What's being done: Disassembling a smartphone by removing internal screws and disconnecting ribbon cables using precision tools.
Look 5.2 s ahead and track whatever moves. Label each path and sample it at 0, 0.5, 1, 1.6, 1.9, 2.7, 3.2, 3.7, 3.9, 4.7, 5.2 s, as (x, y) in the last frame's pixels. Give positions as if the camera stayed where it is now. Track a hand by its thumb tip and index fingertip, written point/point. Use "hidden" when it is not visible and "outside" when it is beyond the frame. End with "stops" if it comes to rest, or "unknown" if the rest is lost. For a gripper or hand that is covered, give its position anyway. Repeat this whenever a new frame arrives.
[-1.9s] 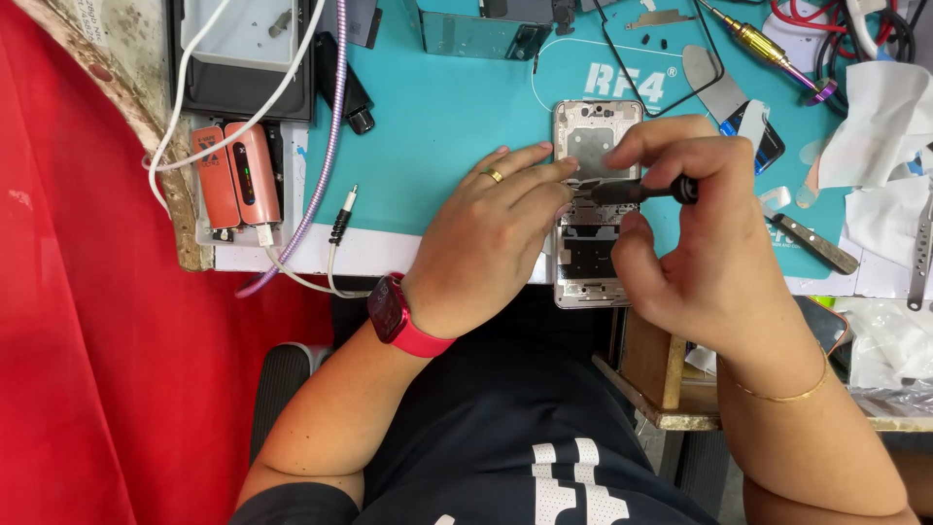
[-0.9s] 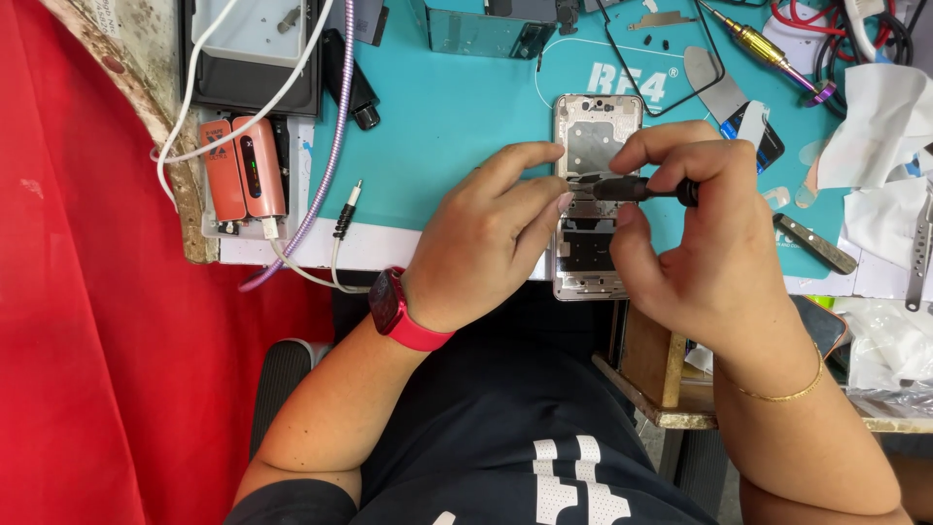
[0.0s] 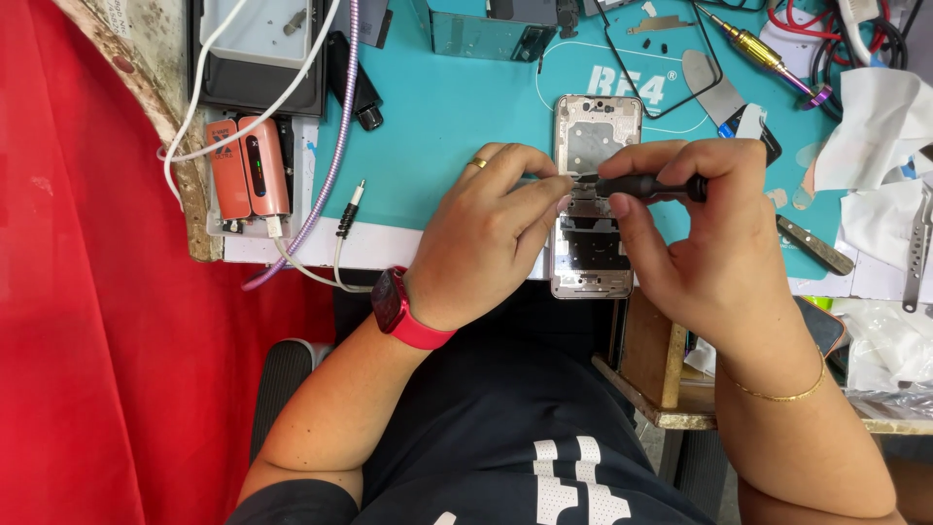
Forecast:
black precision screwdriver: (644, 187) (650, 198) (631, 205) (631, 197) (632, 198) (634, 204) (700, 193) (682, 199) (665, 209) (665, 201) (675, 201)
left hand: (564, 195)/(571, 185) (565, 198)/(558, 206) (561, 201)/(553, 208) (557, 201)/(554, 207) (557, 201)/(553, 209) (565, 200)/(563, 196) (573, 207)/(562, 210) (570, 206)/(557, 217) (571, 206)/(559, 218) (570, 204)/(557, 217) (572, 202)/(564, 204)
right hand: (625, 199)/(681, 188) (628, 207)/(676, 180) (583, 209)/(631, 203) (592, 209)/(660, 177) (603, 203)/(659, 185) (612, 221)/(667, 196) (663, 198)/(738, 175) (650, 203)/(707, 190) (625, 205)/(690, 199) (644, 205)/(701, 186) (636, 215)/(706, 188)

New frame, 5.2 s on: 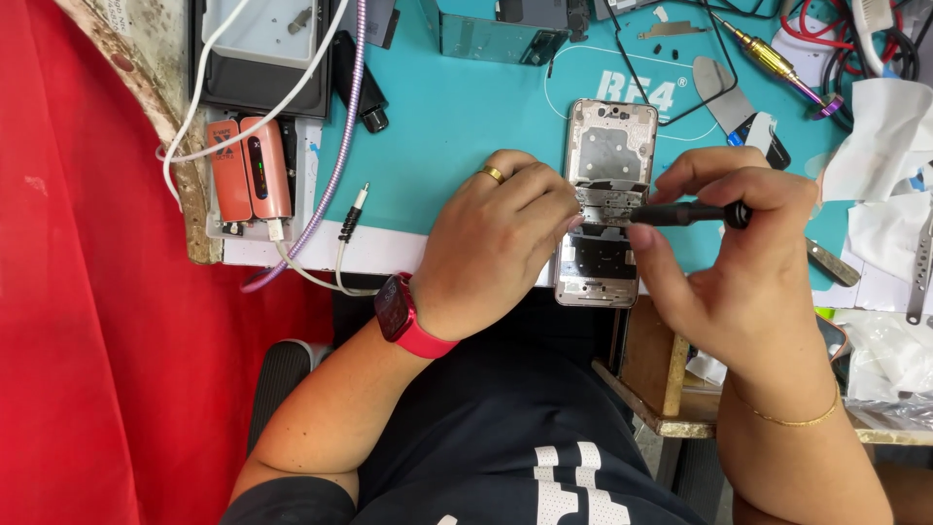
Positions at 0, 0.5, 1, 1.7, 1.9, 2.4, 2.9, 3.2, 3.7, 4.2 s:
black precision screwdriver: (685, 214) (713, 215) (681, 206) (618, 218) (616, 212) (608, 225) (617, 246) (621, 216) (592, 209) (620, 184)
small silver metal bracket: hidden hidden (592, 217) hidden hidden hidden hidden (453, 211) (405, 194) (405, 194)
left hand: (578, 211)/(570, 213) (582, 214)/(581, 213) (374, 165)/(399, 164) (350, 168)/(385, 127) (389, 182)/(419, 146) (545, 235)/(563, 220) (567, 249)/(568, 231) (422, 216)/(437, 220) (424, 206)/(423, 202) (565, 304)/(558, 253)
right hand: (644, 227)/(718, 202) (677, 231)/(762, 208) (662, 215)/(665, 194) (609, 228)/(612, 207) (611, 227)/(626, 214) (638, 233)/(608, 218) (631, 246)/(586, 241) (650, 219)/(614, 196) (652, 205)/(626, 214) (643, 193)/(630, 168)

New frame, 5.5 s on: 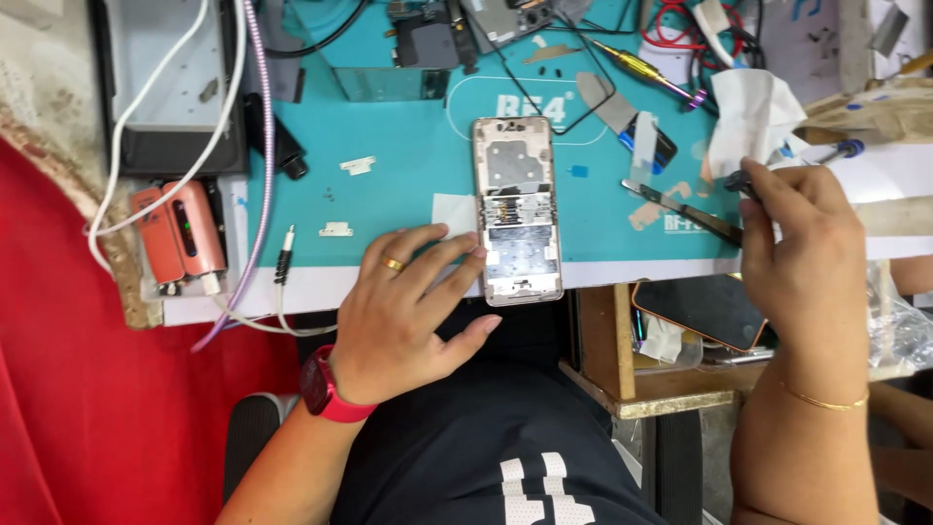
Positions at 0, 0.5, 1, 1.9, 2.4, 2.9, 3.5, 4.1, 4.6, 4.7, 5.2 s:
opened smartphone frame: (518, 210) (508, 212) (502, 211) (548, 223) (502, 231) (505, 234) (506, 235) (520, 240) (509, 233) (497, 231) (494, 226)
curved metal tweezers: hidden (799, 211) (751, 246) (654, 316) (595, 283) (528, 244) (525, 244) (547, 259) (533, 349) (550, 373) hidden
green adhesive film strip: hidden hidden hidden hidden hidden hidden hidden (515, 243) (475, 361) (506, 391) (505, 407)
left hand: (499, 313)/(479, 261) (495, 315)/(478, 258) (488, 307)/(468, 259) (467, 254)/(450, 180) (421, 203)/(541, 192) (438, 205)/(513, 163) (450, 213)/(507, 167) (469, 214)/(515, 177) (448, 200)/(508, 174) (438, 197)/(509, 173) (432, 191)/(526, 182)
right hand: (753, 203)/(747, 160) (838, 206)/(835, 192) (817, 211)/(806, 233) (608, 316)/(597, 332) (567, 325)/(555, 324) (571, 269)/(554, 251) (568, 271)/(543, 252) (563, 268)/(553, 257) (554, 348)/(539, 347) (556, 373)/(529, 362) (525, 411)/(542, 418)

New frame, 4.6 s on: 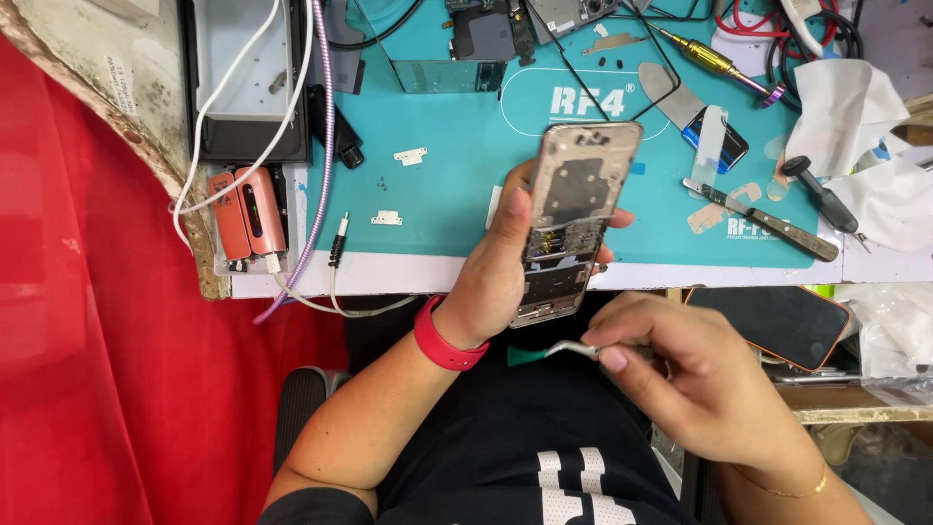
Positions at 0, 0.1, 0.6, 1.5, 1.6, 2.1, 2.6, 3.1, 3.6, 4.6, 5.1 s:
curved metal tweezers: (583, 350) (598, 377) hidden hidden hidden (593, 261) (592, 262) (589, 263) (595, 267) (596, 378) (652, 373)
green adhesive film strip: (523, 354) (552, 388) (548, 406) hidden hidden hidden hidden hidden hidden hidden hidden
left hand: (513, 192)/(576, 170) (503, 188)/(577, 170) (497, 182)/(593, 179) (517, 202)/(579, 169) (518, 199)/(579, 167) (524, 201)/(585, 162) (534, 205)/(585, 164) (535, 206)/(585, 161) (545, 211)/(591, 168) (516, 200)/(576, 169) (517, 200)/(577, 175)
right hand: (607, 351)/(590, 349) (606, 377)/(578, 363) (567, 412)/(584, 421) (685, 318)/(672, 290) (668, 317)/(658, 230) (655, 274)/(615, 256) (665, 268)/(619, 266) (668, 270)/(616, 267) (644, 279)/(612, 275) (624, 378)/(597, 378) (602, 383)/(665, 386)

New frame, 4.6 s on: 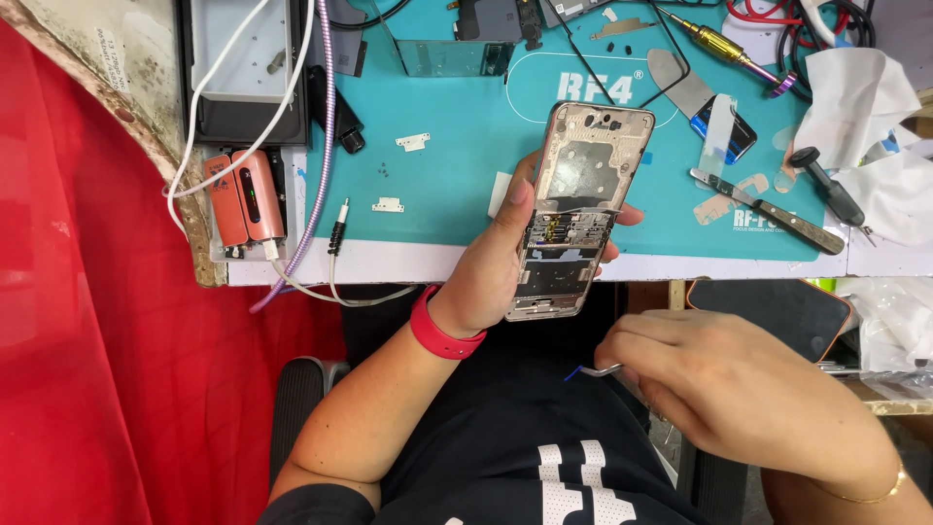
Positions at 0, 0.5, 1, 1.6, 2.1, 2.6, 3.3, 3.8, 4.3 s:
opened smartphone frame: (574, 216) (576, 215) (581, 219) (584, 222) (581, 223) (582, 223) (579, 225) (578, 231) (577, 246)
curved metal tweezers: (602, 370) (658, 366) (671, 269) (574, 252) (568, 249) (578, 260) (572, 246) hidden hidden
left hand: (527, 187)/(587, 156) (527, 187)/(588, 162) (539, 191)/(589, 155) (545, 190)/(592, 151) (541, 191)/(593, 150) (546, 190)/(594, 151) (551, 191)/(605, 157) stops
right hand: (631, 371)/(603, 370) (607, 375)/(671, 379) (669, 304)/(665, 242) (637, 251)/(603, 251) (629, 248)/(595, 252) (613, 251)/(596, 261) (621, 254)/(596, 244) (625, 254)/(612, 256) (612, 224)/(606, 237)

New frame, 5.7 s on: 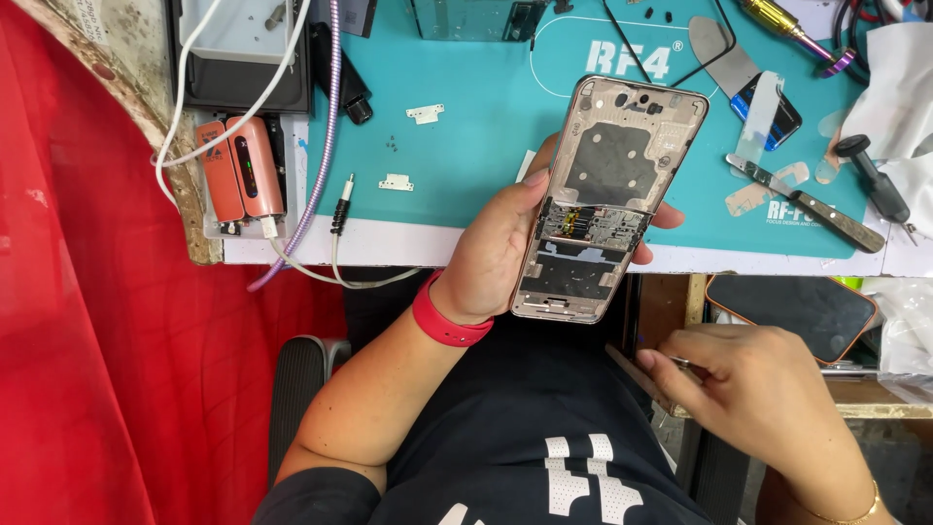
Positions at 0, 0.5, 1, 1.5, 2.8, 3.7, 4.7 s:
curved metal tweezers: (682, 365) (724, 355) (726, 305) (676, 298) (623, 233) (619, 259) (658, 299)
left hand: (550, 171)/(626, 131) (546, 168)/(621, 134) (544, 163)/(619, 126) (550, 167)/(641, 140) (567, 188)/(616, 119) (563, 185)/(600, 115) (586, 207)/(578, 112)
right hand: (651, 357)/(679, 377) (694, 352)/(705, 332) (715, 324)/(699, 303) (660, 298)/(665, 275) (673, 250)/(642, 229) (664, 280)/(644, 258) (659, 321)/(672, 284)

